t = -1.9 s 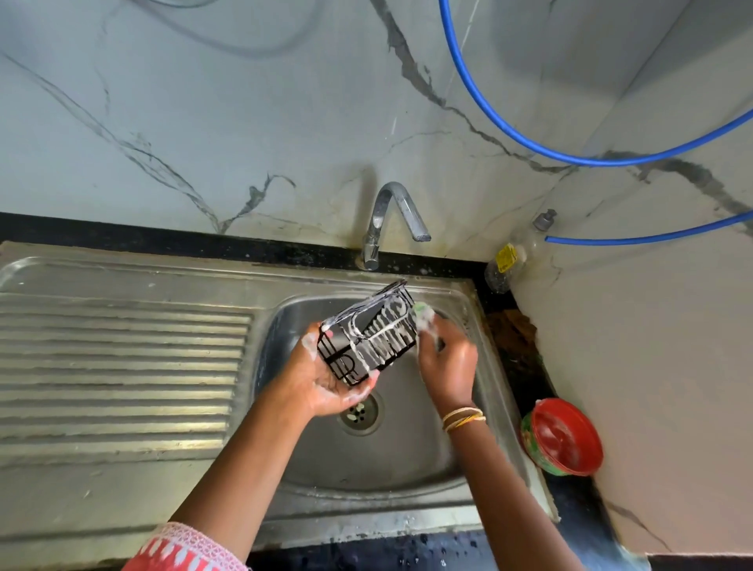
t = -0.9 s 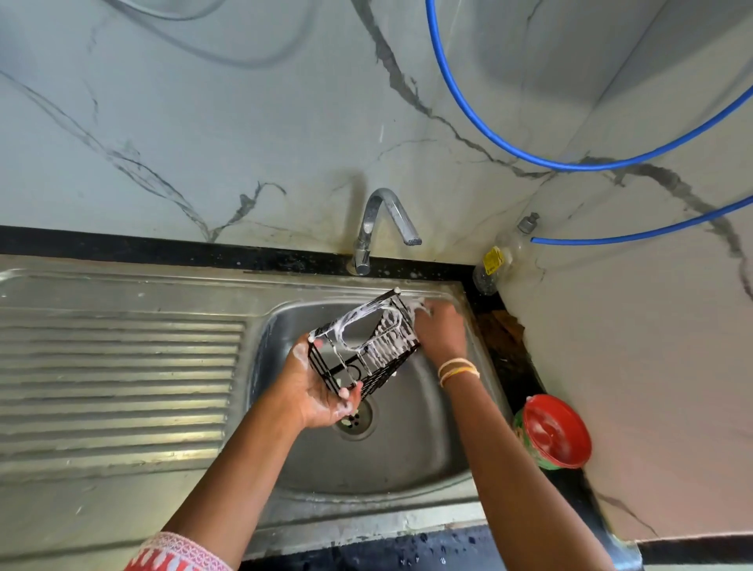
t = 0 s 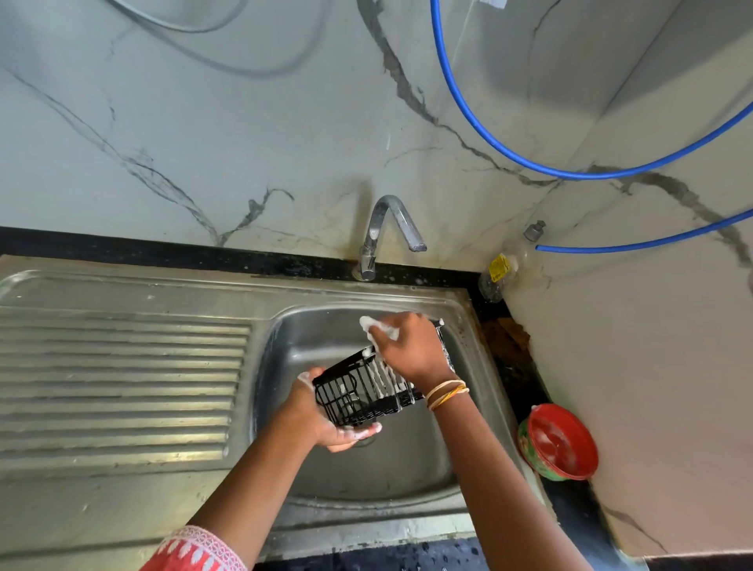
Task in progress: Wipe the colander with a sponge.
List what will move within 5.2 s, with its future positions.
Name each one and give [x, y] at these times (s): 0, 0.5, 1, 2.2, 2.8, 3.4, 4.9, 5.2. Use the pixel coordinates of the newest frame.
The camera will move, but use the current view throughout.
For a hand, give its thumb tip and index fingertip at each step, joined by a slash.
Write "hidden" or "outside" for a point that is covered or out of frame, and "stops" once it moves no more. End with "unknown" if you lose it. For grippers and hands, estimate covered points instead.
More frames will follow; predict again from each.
black wire basket colander: [376, 379] [378, 373] [417, 386] [404, 377] [375, 359] [380, 365] [363, 369] [390, 369]
soapy green sponge: [376, 330] [434, 303] [350, 343] [365, 337] [347, 330] [397, 323] [439, 337] [337, 350]
left hand: [336, 375]/[360, 398] [319, 365]/[341, 386] [348, 331]/[361, 358] [326, 335]/[329, 348] [321, 318]/[315, 341] [282, 313]/[307, 293] [310, 320]/[306, 321] [313, 320]/[322, 329]
right hand: [365, 320]/[374, 341] [437, 296]/[432, 305] [343, 340]/[352, 349] [373, 353]/[357, 332] [358, 357]/[355, 324] [407, 346]/[395, 321] [440, 351]/[440, 345] [343, 361]/[342, 354]

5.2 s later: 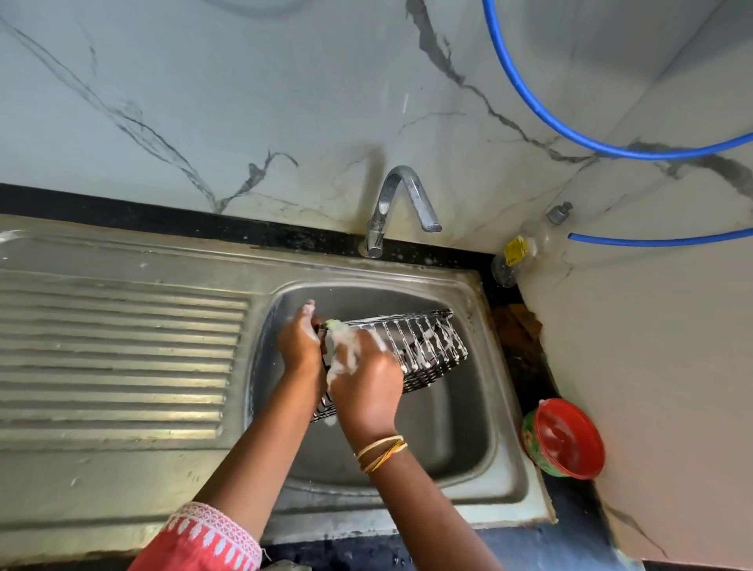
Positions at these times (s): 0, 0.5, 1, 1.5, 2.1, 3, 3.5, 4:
black wire basket colander: [393, 357] [364, 379] [375, 354] [359, 347] [366, 361] [357, 349] [356, 367] [365, 363]
soapy green sponge: [338, 336] [359, 327] [411, 289] [418, 287] [418, 302] [350, 344] [417, 317] [417, 310]
left hand: [313, 301]/[323, 311] [312, 305]/[330, 313] [304, 311]/[318, 311] [284, 287]/[294, 279] [296, 304]/[301, 288] [322, 302]/[313, 322] [291, 297]/[301, 291] [298, 305]/[309, 294]
right hand: [344, 348]/[343, 339] [362, 318]/[363, 340] [422, 274]/[432, 298] [430, 300]/[416, 281] [422, 310]/[415, 303] [365, 359]/[361, 346] [417, 323]/[419, 326] [426, 315]/[424, 306]

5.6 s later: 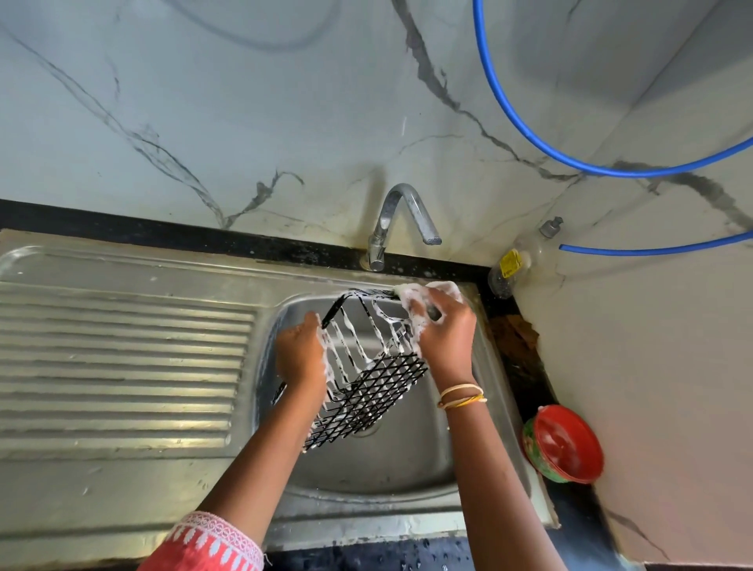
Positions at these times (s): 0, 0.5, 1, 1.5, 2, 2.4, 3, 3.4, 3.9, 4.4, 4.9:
black wire basket colander: [356, 369] [368, 364] [381, 358] [384, 359] [380, 362] [381, 362] [369, 374] [363, 368] [349, 357] [339, 348] [330, 341]
soapy green sponge: [421, 300] [413, 289] [405, 279] [420, 288] [400, 281] [372, 275] [349, 294] [330, 315] [345, 360] [355, 374] [358, 360]

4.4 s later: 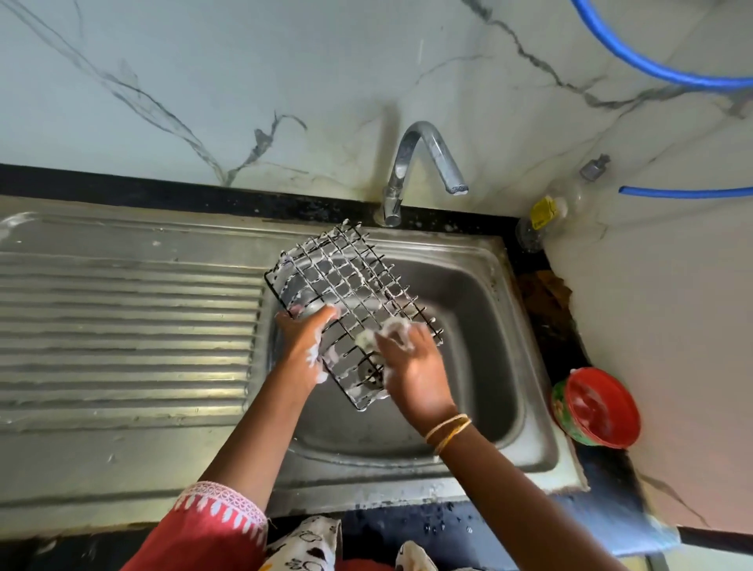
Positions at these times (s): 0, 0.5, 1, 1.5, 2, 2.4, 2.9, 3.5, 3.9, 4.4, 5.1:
black wire basket colander: [354, 312] [345, 305] [343, 296] [353, 290] [347, 291] [364, 300] [363, 314] [381, 313] [380, 326] [409, 330] [413, 353]
soapy green sponge: [373, 340] [375, 326] [445, 301] [387, 311] [428, 316] [367, 317] [433, 306] [409, 286] [375, 311] [380, 279] [370, 309]
left hand: [338, 304]/[320, 314] [335, 300]/[319, 317] [332, 298]/[332, 310] [349, 297]/[333, 316] [333, 296]/[338, 308] [351, 306]/[350, 319] [350, 322]/[341, 325] [359, 287]/[365, 303] [364, 284]/[351, 311] [365, 314]/[375, 304] [366, 330]/[374, 326]
right hand: [400, 359]/[376, 338] [409, 349]/[385, 323] [461, 302]/[460, 293] [385, 340]/[378, 318] [436, 332]/[427, 311] [390, 325]/[376, 312] [437, 302]/[433, 303] [412, 298]/[403, 297] [378, 330]/[367, 314] [401, 289]/[397, 270] [377, 322]/[366, 318]

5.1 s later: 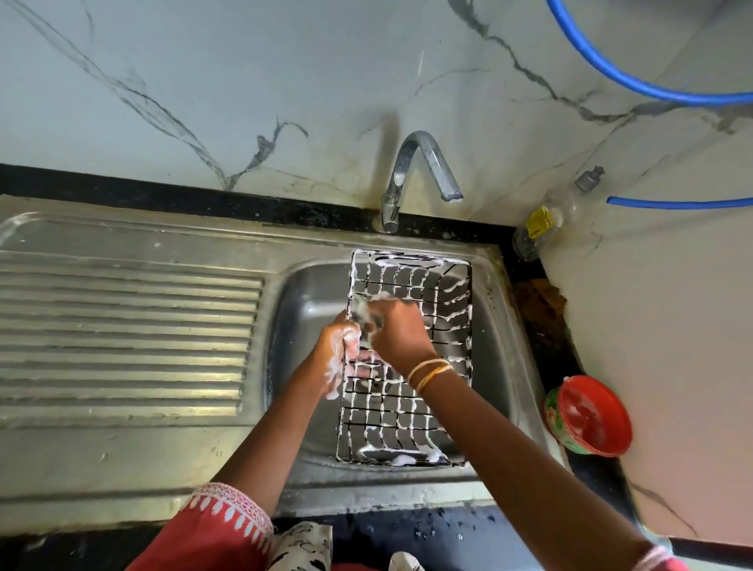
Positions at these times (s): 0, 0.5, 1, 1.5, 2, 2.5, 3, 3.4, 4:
black wire basket colander: [406, 358] [406, 343] [366, 316] [375, 311] [368, 306] [384, 325] [367, 329] [347, 314] [379, 321]
soapy green sponge: [365, 313] [404, 263] [395, 294] [339, 335] [389, 286] [351, 294] [375, 281] [365, 351] [339, 377]
left hand: [360, 334]/[368, 330] [356, 325]/[371, 309] [330, 319]/[347, 301] [329, 312]/[338, 298] [322, 298]/[339, 296] [326, 292]/[327, 289] [320, 298]/[337, 294] [301, 302]/[312, 298] [320, 285]/[324, 269]
right hand: [372, 327]/[361, 323] [411, 269]/[402, 260] [399, 302]/[390, 291] [347, 344]/[335, 332] [386, 298]/[378, 285] [353, 319]/[346, 304] [379, 304]/[371, 284] [360, 364]/[360, 352] [336, 347]/[337, 341]

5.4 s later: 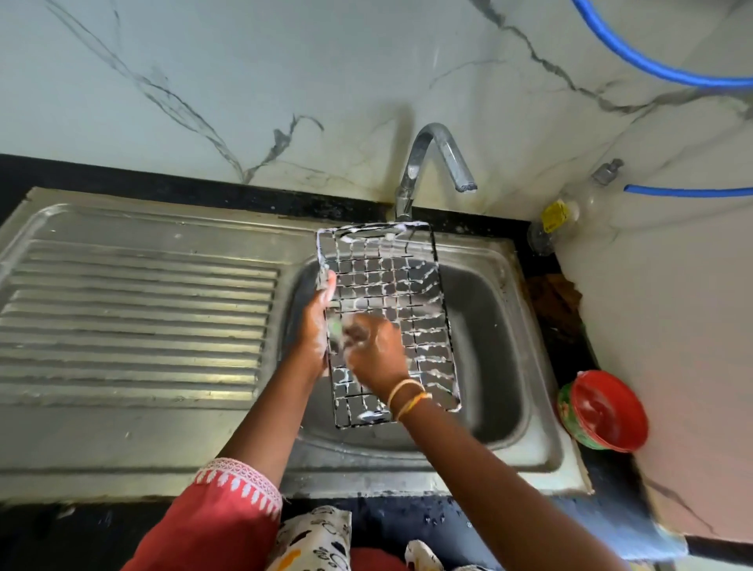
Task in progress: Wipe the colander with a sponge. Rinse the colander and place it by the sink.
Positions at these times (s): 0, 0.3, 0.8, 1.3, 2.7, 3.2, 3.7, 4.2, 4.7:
black wire basket colander: [386, 323] [374, 318] [360, 308] [352, 271] [357, 299] [386, 311] [441, 349] [427, 338] [354, 292]
soapy green sponge: [339, 331] [350, 412] [372, 378] hidden [382, 308] [433, 316] [618, 385] [589, 398] hidden
left hand: [329, 282]/[341, 287] [322, 282]/[329, 285] [307, 278]/[307, 273] [316, 283]/[292, 284] [346, 270]/[295, 245] [367, 285]/[337, 299] [423, 319]/[381, 317] [405, 310]/[363, 308] [317, 261]/[316, 268]
right hand: [353, 350]/[339, 345] [361, 406]/[346, 400] [384, 359]/[382, 354] [389, 332]/[382, 319] [400, 347]/[390, 331] [446, 320]/[432, 308] [617, 395]/[624, 388] [596, 370]/[611, 367] [427, 245]/[428, 220]

